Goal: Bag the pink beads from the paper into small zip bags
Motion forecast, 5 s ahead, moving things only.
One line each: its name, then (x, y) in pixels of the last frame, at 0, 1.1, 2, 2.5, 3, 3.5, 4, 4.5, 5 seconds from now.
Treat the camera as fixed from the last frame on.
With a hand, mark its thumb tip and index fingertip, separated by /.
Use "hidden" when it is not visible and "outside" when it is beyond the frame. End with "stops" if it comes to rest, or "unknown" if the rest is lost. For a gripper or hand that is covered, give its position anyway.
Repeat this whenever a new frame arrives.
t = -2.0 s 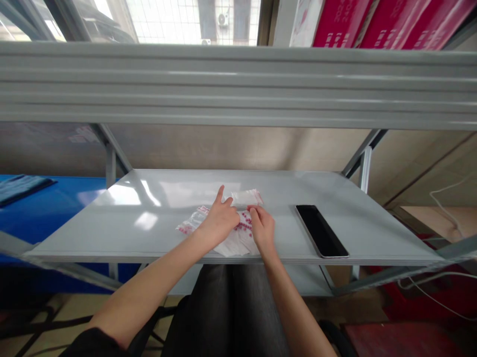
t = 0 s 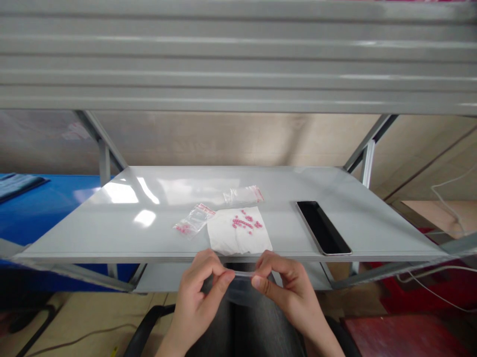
small clear zip bag with red strip: (241, 288) (233, 314) (246, 193) stops
small clear zip bag with red strip: hidden hidden hidden (193, 220) (193, 225) (177, 236) (230, 260) (243, 270) (247, 273)
left hand: (227, 269)/(219, 291) (216, 291)/(220, 314) (187, 229)/(189, 225) (183, 232)/(185, 230) (183, 235)/(187, 234) (164, 225)/(165, 226) (205, 269)/(216, 267) (218, 280)/(223, 270) (218, 280)/(214, 267)
right hand: (251, 276)/(259, 291) (242, 307)/(237, 321) (262, 190)/(264, 194) (246, 228)/(244, 234) (215, 244)/(205, 235) (209, 243)/(204, 237) (244, 244)/(240, 249) (263, 266)/(258, 265) (269, 273)/(268, 275)

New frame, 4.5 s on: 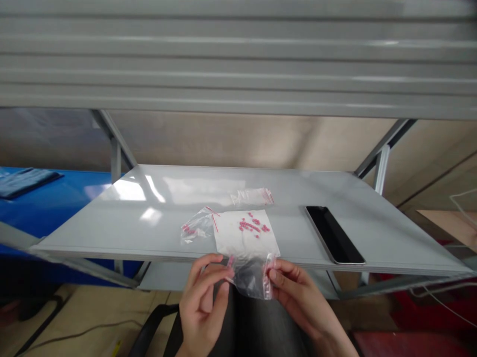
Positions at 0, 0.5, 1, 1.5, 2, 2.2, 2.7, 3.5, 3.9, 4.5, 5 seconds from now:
small clear zip bag with red strip: (250, 275) (254, 278) (263, 290) (255, 321) (248, 308) (252, 308) (258, 301) (248, 295) (246, 287) (252, 287) (254, 279)
left hand: (224, 282)/(230, 273) (224, 283)/(221, 270) (241, 295)/(243, 293) (256, 313)/(248, 341) (241, 323)/(237, 333) (239, 326)/(235, 332) (257, 321)/(260, 283) (256, 319)/(260, 288) (236, 329)/(252, 258) (257, 320)/(263, 281) (234, 279)/(225, 252)
right hand: (270, 271)/(265, 270) (277, 279)/(275, 281) (265, 294)/(269, 297) (244, 342)/(259, 329) (258, 312)/(263, 323) (266, 313)/(269, 318) (261, 296)/(269, 301) (260, 281)/(260, 297) (267, 294)/(261, 307) (274, 275)/(268, 288) (286, 287)/(267, 278)

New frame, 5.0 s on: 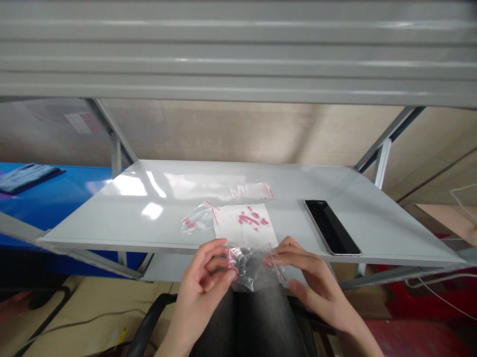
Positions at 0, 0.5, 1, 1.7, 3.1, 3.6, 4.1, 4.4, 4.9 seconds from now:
small clear zip bag with red strip: (253, 268) (254, 266) (256, 261) (259, 269) (260, 267) (258, 263) (253, 264) (250, 263) (229, 239)
left hand: (235, 268)/(226, 243) (235, 267)/(227, 242) (245, 268)/(234, 240) (241, 255)/(238, 263) (242, 259)/(239, 245) (229, 253)/(223, 230) (264, 267)/(264, 241) (262, 268)/(261, 244) (238, 250)/(231, 227)
right hand: (284, 275)/(267, 267) (272, 252)/(271, 264) (275, 261)/(271, 263) (280, 272)/(268, 256) (280, 278)/(267, 259) (278, 277)/(265, 258) (266, 277)/(249, 253) (266, 284)/(252, 258) (342, 241)/(286, 226)

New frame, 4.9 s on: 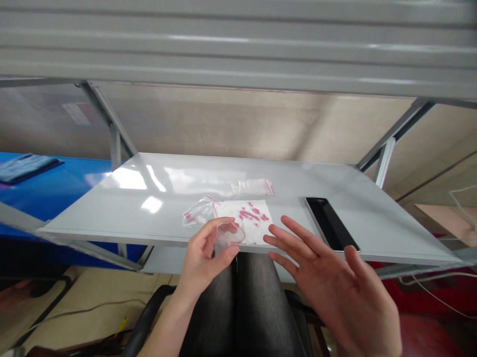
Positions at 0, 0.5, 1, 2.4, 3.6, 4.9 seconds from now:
small clear zip bag with red strip: (230, 234) (226, 210) (229, 208) (232, 208) (229, 208) (253, 210)
left hand: (238, 245)/(232, 222) (234, 217)/(235, 202) (231, 217)/(235, 204) (226, 208)/(237, 203) (235, 209)/(243, 203) (250, 207)/(254, 211)
right hand: (345, 237)/(288, 222) (294, 203)/(273, 203) (270, 198)/(259, 198) (266, 201)/(256, 201) (273, 205)/(266, 203) (260, 196)/(252, 182)

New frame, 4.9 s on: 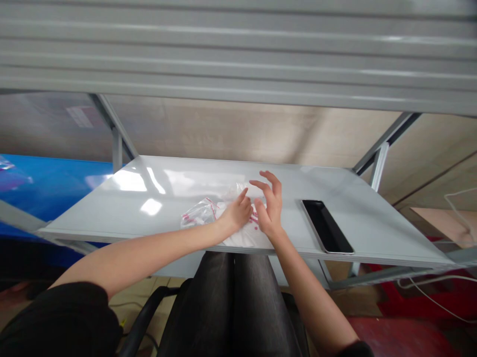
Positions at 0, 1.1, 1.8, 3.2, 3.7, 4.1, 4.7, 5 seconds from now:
small clear zip bag with red strip: (251, 212) (243, 226) (254, 236) (253, 291) (249, 262) (254, 190) stops
white paper with pink beads: (244, 230) (244, 230) (244, 230) (244, 230) (244, 230) (244, 230) (243, 221) (244, 220)
left hand: (248, 210)/(252, 213) (251, 224)/(259, 222) (256, 264)/(256, 253) (243, 275)/(248, 290) (231, 244)/(233, 249) (205, 222)/(213, 214) (219, 230)/(226, 229) (222, 224)/(226, 227)
right hand: (257, 198)/(249, 185) (266, 223)/(265, 209) (269, 213)/(269, 229) (263, 271)/(256, 288) (258, 235)/(251, 242) (266, 176)/(268, 175) (250, 225)/(247, 226) (241, 248)/(242, 236)

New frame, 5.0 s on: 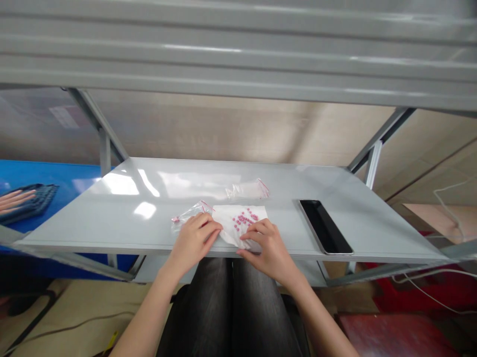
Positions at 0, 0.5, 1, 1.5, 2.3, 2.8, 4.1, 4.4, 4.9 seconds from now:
small clear zip bag with red strip: (192, 213) (192, 213) (192, 213) (192, 213) (192, 213) (197, 218) (237, 296) (241, 297) (245, 290)
left hand: (218, 228)/(222, 231) (234, 230)/(242, 228) (234, 229)/(241, 235) (232, 227)/(242, 221) (216, 237)/(222, 241) (196, 229)/(199, 220) (245, 306)/(256, 307) (249, 315)/(264, 317) (261, 339)/(267, 325)
right hand: (238, 252)/(240, 240) (243, 240)/(243, 245) (242, 239)/(243, 244) (242, 238)/(242, 242) (238, 244)/(239, 241) (214, 242)/(208, 228) (245, 294)/(244, 295) (248, 300)/(248, 306) (256, 286)/(255, 302)

